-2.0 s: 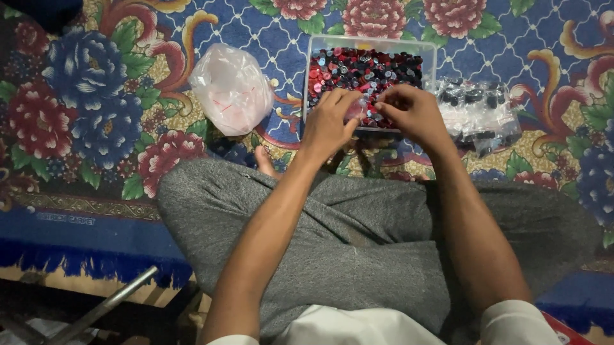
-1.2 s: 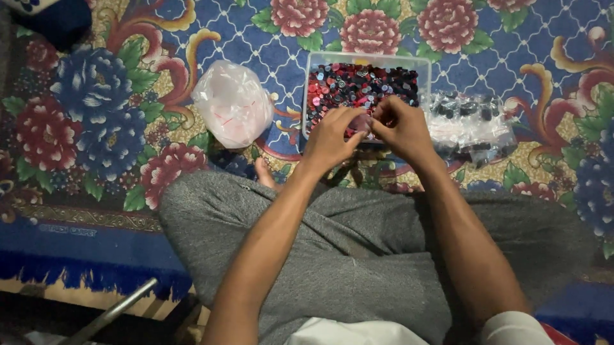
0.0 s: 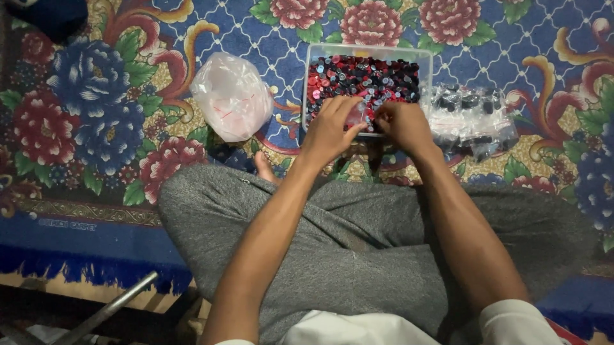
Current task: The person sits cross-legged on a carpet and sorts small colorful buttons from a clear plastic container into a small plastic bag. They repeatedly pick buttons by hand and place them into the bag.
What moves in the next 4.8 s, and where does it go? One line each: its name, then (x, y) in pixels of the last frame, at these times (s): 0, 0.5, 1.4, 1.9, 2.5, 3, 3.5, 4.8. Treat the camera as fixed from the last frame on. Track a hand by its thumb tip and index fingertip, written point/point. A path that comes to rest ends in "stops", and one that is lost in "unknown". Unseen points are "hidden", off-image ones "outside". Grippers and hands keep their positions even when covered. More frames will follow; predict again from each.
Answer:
small clear zip bag: (357, 114) (363, 115) (359, 110) (368, 116) (366, 102) (361, 104) (374, 117) (359, 106)
left hand: (363, 128)/(363, 100) (365, 132)/(369, 105) (366, 126)/(364, 96) (370, 130)/(372, 103) (376, 113)/(366, 88) (369, 115)/(360, 91) (372, 130)/(378, 102) (367, 119)/(365, 92)
right hand: (378, 124)/(375, 118) (368, 120)/(369, 113) (382, 118)/(379, 112) (374, 117)/(372, 112) (389, 124)/(391, 120) (390, 123)/(388, 120) (381, 118)/(379, 112) (386, 116)/(387, 112)

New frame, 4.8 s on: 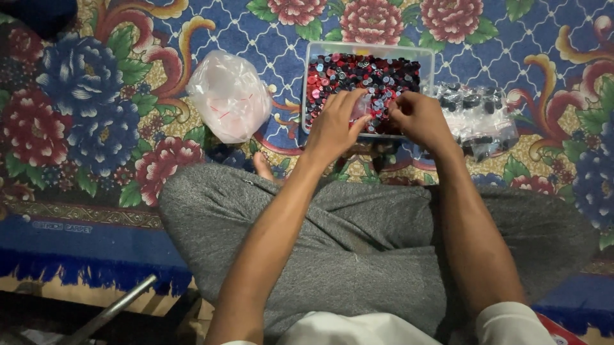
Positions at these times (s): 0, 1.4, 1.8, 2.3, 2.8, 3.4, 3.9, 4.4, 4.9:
small clear zip bag: (361, 106) (362, 105) (361, 106) (362, 107) (371, 117) (362, 107) (362, 107) (366, 115) (369, 118)
left hand: (368, 119)/(366, 91) (373, 118)/(368, 89) (372, 117)/(367, 89) (372, 120)/(367, 91) (372, 131)/(376, 104) (372, 117)/(369, 93) (372, 118)/(368, 91) (366, 129)/(370, 102) (368, 133)/(377, 99)
right hand: (388, 116)/(389, 111) (398, 126)/(402, 123) (396, 126)/(398, 123) (391, 105)/(393, 99) (371, 119)/(370, 113) (398, 122)/(392, 119) (395, 126)/(396, 120) (377, 115)/(377, 110) (368, 122)/(369, 120)

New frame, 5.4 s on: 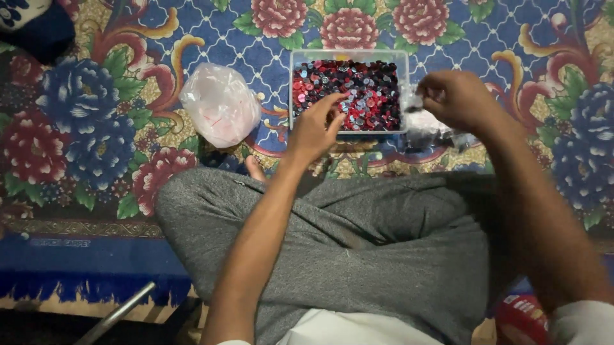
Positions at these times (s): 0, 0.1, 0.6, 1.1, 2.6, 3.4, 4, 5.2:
small clear zip bag: (413, 98) (422, 104) (424, 111) (420, 135) hidden hidden hidden hidden
small clear zip bag: hidden hidden hidden hidden (271, 91) (346, 103) (339, 121) (337, 106)
left hand: (341, 116)/(346, 93) (334, 108)/(337, 91) (249, 81)/(242, 85) (234, 117)/(227, 103) (266, 74)/(266, 67) (239, 82)/(231, 67) (331, 115)/(334, 109) (341, 118)/(339, 110)
right hand: (422, 101)/(420, 96) (435, 106)/(428, 108) (434, 108)/(438, 92) (421, 131)/(421, 120) (354, 102)/(351, 98) (342, 113)/(342, 105) (341, 129)/(338, 118) (340, 114)/(341, 110)

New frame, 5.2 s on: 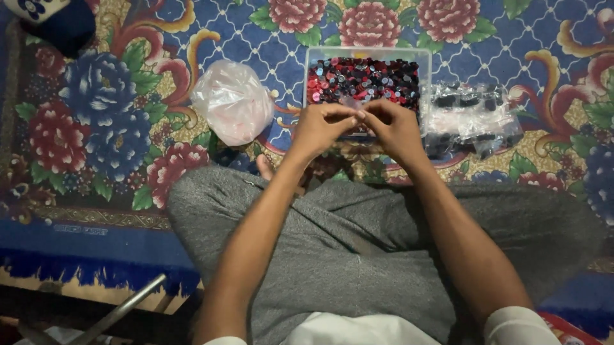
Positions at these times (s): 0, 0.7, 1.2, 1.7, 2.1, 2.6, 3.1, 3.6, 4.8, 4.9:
small clear zip bag: (353, 107) (351, 104) (361, 118) (364, 121) (361, 122) (358, 126) (365, 124) (361, 129) (361, 136) (361, 136)
left hand: (356, 120)/(355, 111) (359, 122)/(356, 119) (358, 135)/(369, 94) (362, 130)/(373, 107) (363, 134)/(370, 106) (363, 137)/(370, 109) (368, 135)/(373, 109) (365, 142)/(372, 112) (367, 152)/(375, 124) (367, 152)/(375, 124)
right hand: (356, 116)/(357, 111) (353, 120)/(352, 112) (365, 118)/(363, 115) (361, 126)/(362, 126) (360, 125)/(362, 123) (360, 122)/(362, 121) (365, 124)/(367, 123) (363, 134)/(365, 132) (367, 137)/(368, 132) (367, 137)/(369, 132)

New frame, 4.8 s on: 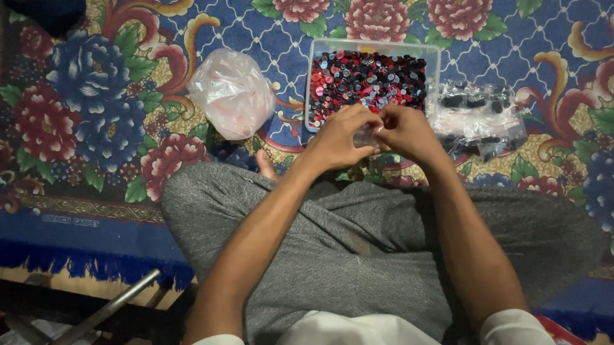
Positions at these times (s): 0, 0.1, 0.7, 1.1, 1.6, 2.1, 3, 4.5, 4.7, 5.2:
small clear zip bag: (366, 135) (366, 135) (368, 132) (365, 125) (345, 93) (322, 83) (356, 113) stops
left hand: (372, 152)/(382, 124) (371, 152)/(382, 124) (372, 143)/(381, 121) (370, 139)/(376, 112) (355, 108)/(352, 81) (341, 88)/(324, 63) (359, 128)/(365, 97) (358, 123)/(358, 94) (357, 126)/(362, 98) (360, 125)/(363, 96)
right hand: (372, 136)/(373, 131) (372, 137)/(374, 131) (372, 133)/(373, 128) (365, 127)/(363, 123) (375, 91)/(375, 80) (347, 90)/(347, 81) (369, 115)/(368, 106) (366, 106)/(367, 98) (365, 114)/(362, 107) (366, 108)/(362, 101)

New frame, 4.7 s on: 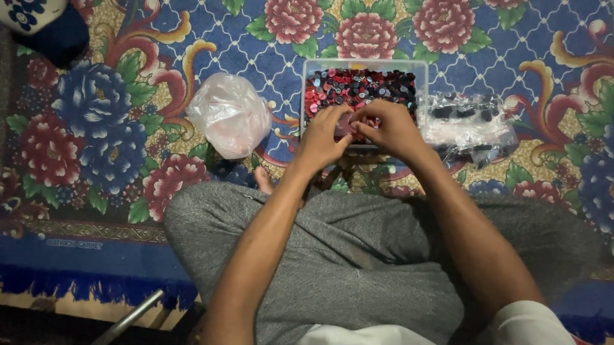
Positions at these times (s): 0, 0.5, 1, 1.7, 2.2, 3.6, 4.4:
left hand: (350, 139)/(353, 112) (352, 138)/(354, 110) (351, 130)/(343, 102) (351, 134)/(348, 106) (348, 138)/(351, 108) (350, 137)/(348, 108) (348, 137)/(346, 109)
right hand: (356, 128)/(352, 121) (357, 122)/(352, 116) (361, 128)/(354, 116) (359, 121)/(356, 114) (354, 125)/(353, 118) (376, 121)/(376, 116) (362, 121)/(361, 115)

